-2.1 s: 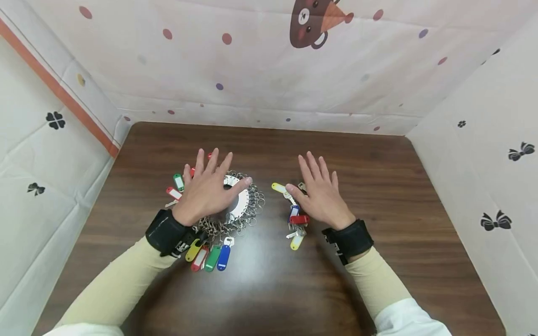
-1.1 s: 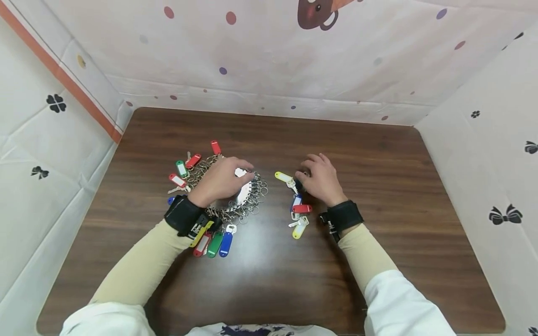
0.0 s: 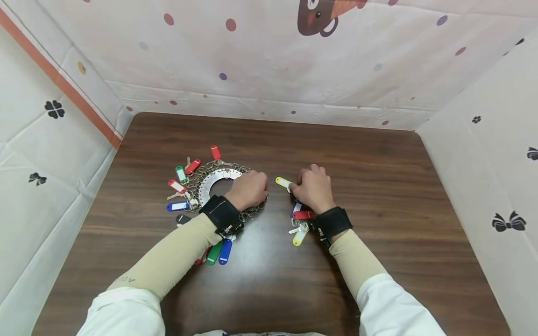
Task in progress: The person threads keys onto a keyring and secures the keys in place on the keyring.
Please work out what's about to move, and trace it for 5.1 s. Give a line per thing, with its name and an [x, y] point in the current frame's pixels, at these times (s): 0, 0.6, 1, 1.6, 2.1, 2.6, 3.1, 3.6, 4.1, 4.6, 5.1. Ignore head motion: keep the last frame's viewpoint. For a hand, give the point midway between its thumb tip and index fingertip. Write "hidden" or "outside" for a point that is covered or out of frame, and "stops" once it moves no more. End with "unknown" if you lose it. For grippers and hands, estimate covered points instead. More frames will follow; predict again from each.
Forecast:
key with yellow tag: [284, 183] [285, 190] [273, 189] [266, 195] stops
left hand: [263, 195] [262, 192] [264, 184] [260, 185] [261, 187] [261, 188] [261, 182] [261, 185] [256, 183] stops
right hand: [297, 187] [295, 185] [279, 179] [262, 183] stops

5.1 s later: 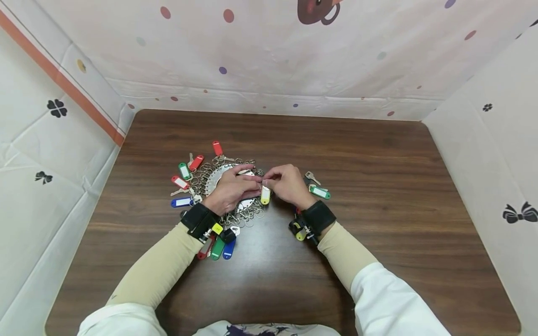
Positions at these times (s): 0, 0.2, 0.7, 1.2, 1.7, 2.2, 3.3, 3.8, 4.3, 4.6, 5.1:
key with yellow tag: [266, 193] [266, 193] [266, 193] [268, 193] [269, 193] [271, 193] [271, 192] [274, 178] stops
left hand: [257, 176] [258, 176] [262, 181] [266, 187] stops

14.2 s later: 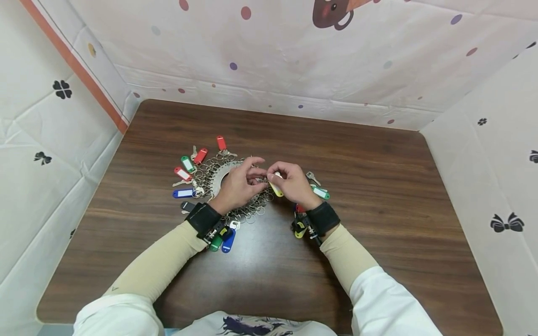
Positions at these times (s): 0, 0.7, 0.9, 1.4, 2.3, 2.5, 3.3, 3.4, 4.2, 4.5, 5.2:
left hand: [267, 174] [271, 181] [270, 181] [268, 179] [270, 181] [270, 182] [271, 183] stops

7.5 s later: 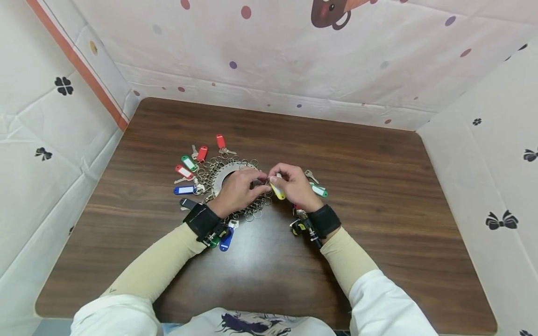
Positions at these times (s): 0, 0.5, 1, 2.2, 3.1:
key with yellow tag: [277, 189] [278, 189] [278, 189] [288, 179] [284, 179]
right hand: [270, 179] [270, 179] [271, 180] [284, 178] [306, 165]

